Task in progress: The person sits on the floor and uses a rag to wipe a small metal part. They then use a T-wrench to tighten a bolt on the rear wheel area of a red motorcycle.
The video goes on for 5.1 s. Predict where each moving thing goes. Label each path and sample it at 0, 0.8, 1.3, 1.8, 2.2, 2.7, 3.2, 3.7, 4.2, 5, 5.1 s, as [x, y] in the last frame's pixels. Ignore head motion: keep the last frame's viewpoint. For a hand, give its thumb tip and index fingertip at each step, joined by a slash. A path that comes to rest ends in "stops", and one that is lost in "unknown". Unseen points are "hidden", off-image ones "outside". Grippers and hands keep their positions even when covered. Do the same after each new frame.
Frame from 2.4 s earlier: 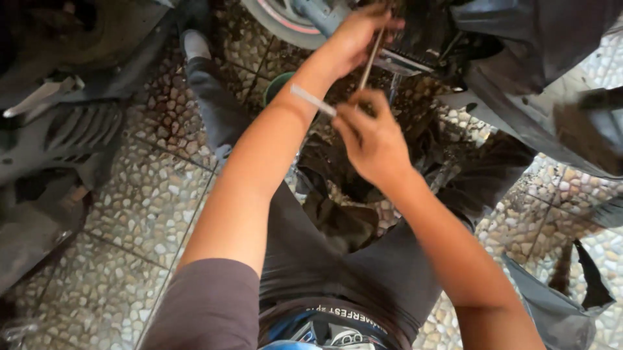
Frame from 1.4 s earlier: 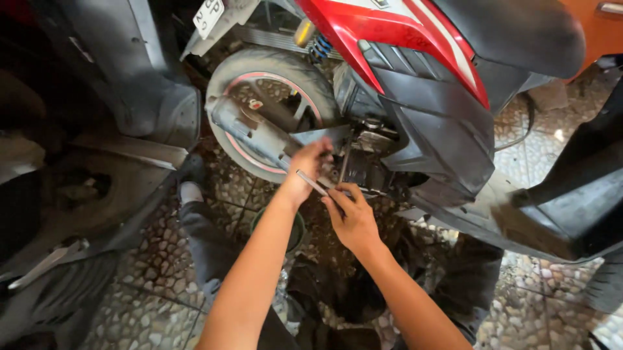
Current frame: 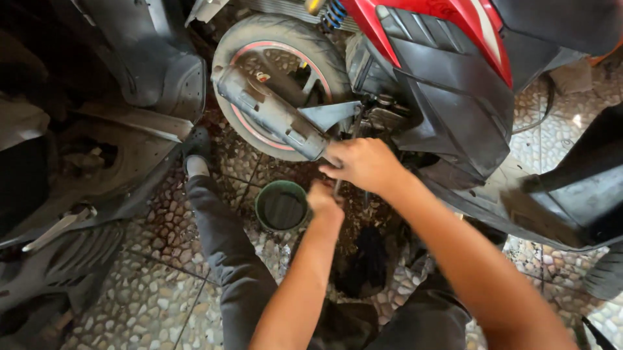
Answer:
metal T-wrench: [345, 163] [338, 171] [345, 161] [341, 162] [359, 173] [358, 148] [351, 156] [327, 143] [333, 152] stops
left hand: [323, 182]/[328, 184] [310, 159]/[327, 158] [306, 166]/[305, 165] [326, 187]/[328, 204] [330, 191]/[332, 201] [356, 171]/[349, 151] [341, 171]/[343, 158] [325, 171]/[329, 185] [364, 198]/[352, 185] [310, 173]/[296, 159] [324, 180]/[317, 167]
right hand: [322, 176]/[332, 161] [327, 152]/[337, 153] [363, 170]/[365, 175] [359, 157]/[344, 164] [370, 129]/[355, 131] [362, 111]/[359, 110] [356, 113]/[354, 116] [345, 110]/[343, 114] [344, 107]/[339, 115] [339, 110]/[338, 117] [338, 109]/[337, 115]

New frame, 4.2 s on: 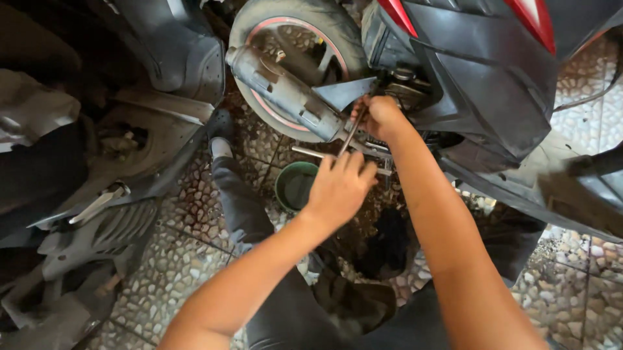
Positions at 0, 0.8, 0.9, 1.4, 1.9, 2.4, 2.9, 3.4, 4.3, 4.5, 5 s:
metal T-wrench: [349, 136] [349, 137] [345, 136] [347, 142] [343, 141] [348, 139] [343, 139] [341, 136] [343, 135] [341, 145] [347, 136]
left hand: [375, 177]/[365, 166] [325, 154]/[312, 140] [338, 161]/[332, 149] [360, 187]/[365, 171] [323, 159]/[334, 162] [334, 163]/[331, 161] [334, 154]/[331, 142] [331, 143]/[341, 160] [319, 145]/[317, 125] [335, 163]/[327, 181] [338, 158]/[347, 147]
right hand: [364, 95]/[359, 102] [359, 98]/[358, 104] [358, 96]/[357, 103] [357, 105]/[352, 111] [360, 104]/[353, 112] [363, 104]/[355, 112] [354, 107]/[349, 112] [354, 101]/[352, 106] [352, 119]/[355, 119] [351, 119]/[354, 115] [354, 117]/[357, 119]

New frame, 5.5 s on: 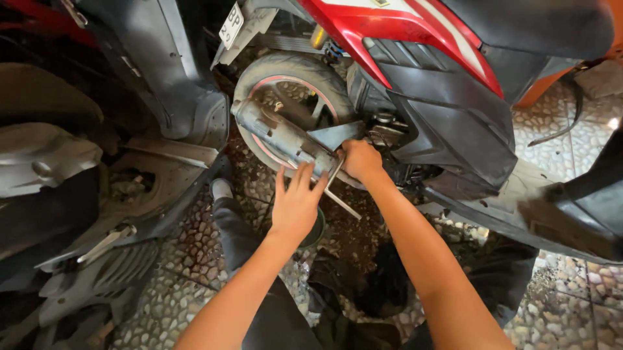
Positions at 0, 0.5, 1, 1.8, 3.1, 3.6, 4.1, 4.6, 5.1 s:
metal T-wrench: [333, 175] [332, 171] [331, 175] [332, 174] [329, 178] [327, 182] [328, 192] [338, 238] [387, 286]
left hand: [312, 186]/[307, 166] [355, 208]/[343, 173] [328, 225]/[330, 217] [336, 239]/[340, 217] [330, 244]/[342, 213] [312, 238]/[316, 217] [296, 221]/[288, 186] [292, 193]/[294, 188] [360, 122]/[362, 113]
right hand: [340, 155]/[346, 156] [335, 151]/[343, 151] [336, 152]/[345, 155] [337, 151]/[346, 153] [338, 152]/[344, 154] [339, 158]/[339, 158] [344, 164]/[343, 165] [347, 223]/[343, 214] [401, 291]/[396, 280]

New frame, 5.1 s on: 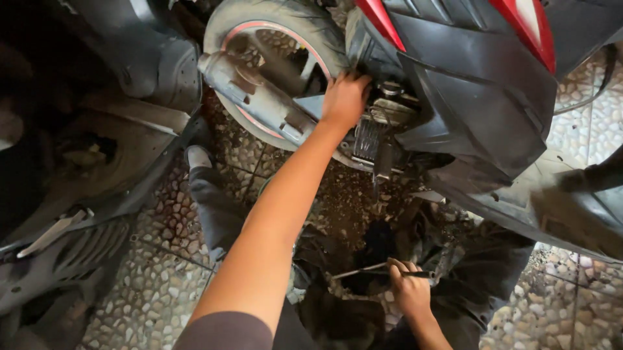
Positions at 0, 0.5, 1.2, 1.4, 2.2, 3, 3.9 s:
metal T-wrench: [380, 267] [386, 262] [367, 244] [360, 224] stops
small metal part: hidden hidden [294, 289] [297, 284] [303, 270] [311, 254] [313, 246]
left hand: [366, 90]/[369, 79] [366, 93]/[367, 86] [304, 285]/[303, 281] [305, 281]/[304, 279] [312, 268]/[310, 267] [318, 254]/[317, 251] [316, 244]/[316, 239]
right hand: [394, 276]/[390, 266] [406, 270]/[405, 262] [375, 226]/[373, 215] [370, 221]/[368, 211] [350, 267]/[352, 268] [367, 250]/[374, 239] [380, 257]/[381, 257]

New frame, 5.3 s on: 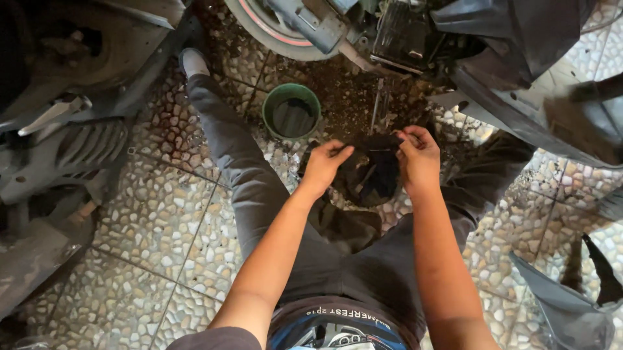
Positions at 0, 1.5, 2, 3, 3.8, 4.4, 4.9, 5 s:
black rag: [374, 152] [399, 112] [408, 108] [409, 125] [397, 106] [394, 142] [400, 136] [403, 136]
small metal part: [337, 151] [402, 109] [409, 117] [421, 130] [405, 88] [409, 121] [424, 104] [427, 102]
left hand: [351, 149]/[347, 152] [394, 120]/[394, 104] [399, 122]/[398, 109] [402, 144]/[407, 127] [391, 88]/[393, 82] [395, 109]/[395, 104] [399, 101]/[404, 93] [405, 96]/[410, 89]
right hand: [402, 138]/[407, 129] [413, 118]/[416, 111] [426, 118]/[421, 114] [425, 134]/[419, 123] [412, 96]/[408, 91] [407, 127]/[407, 119] [429, 114]/[426, 100] [433, 111]/[428, 98]

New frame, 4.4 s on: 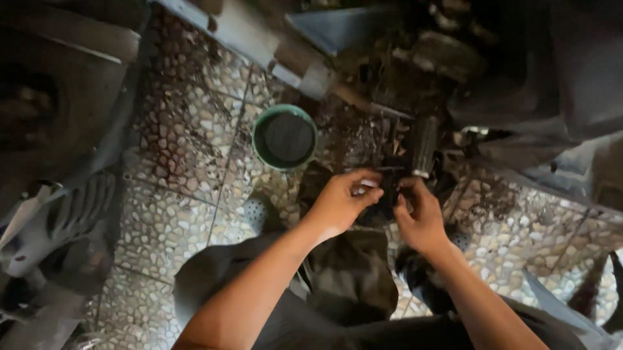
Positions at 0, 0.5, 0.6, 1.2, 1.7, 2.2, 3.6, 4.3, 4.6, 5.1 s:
black rag: [387, 192] [392, 217] [394, 225] [397, 238] [396, 226] [395, 225] [398, 236] [394, 248] [393, 247] [388, 235]
small metal part: [400, 190] [410, 210] [412, 215] [416, 231] [409, 219] [409, 214] [423, 226] [408, 218] [403, 221] [416, 230]
left hand: [380, 194]/[381, 181] [379, 212]/[386, 196] [385, 213]/[391, 198] [392, 232]/[401, 214] [395, 222]/[401, 203] [391, 216]/[397, 201] [390, 228]/[401, 209] [390, 237]/[393, 222] [388, 235]/[387, 221] [375, 210]/[386, 203]
right hand: [397, 198]/[398, 187] [415, 222]/[412, 206] [418, 225]/[412, 211] [424, 238]/[423, 226] [421, 227]/[420, 214] [420, 222]/[418, 210] [429, 230]/[427, 213] [411, 223]/[408, 214] [405, 228]/[402, 218] [420, 235]/[416, 220]

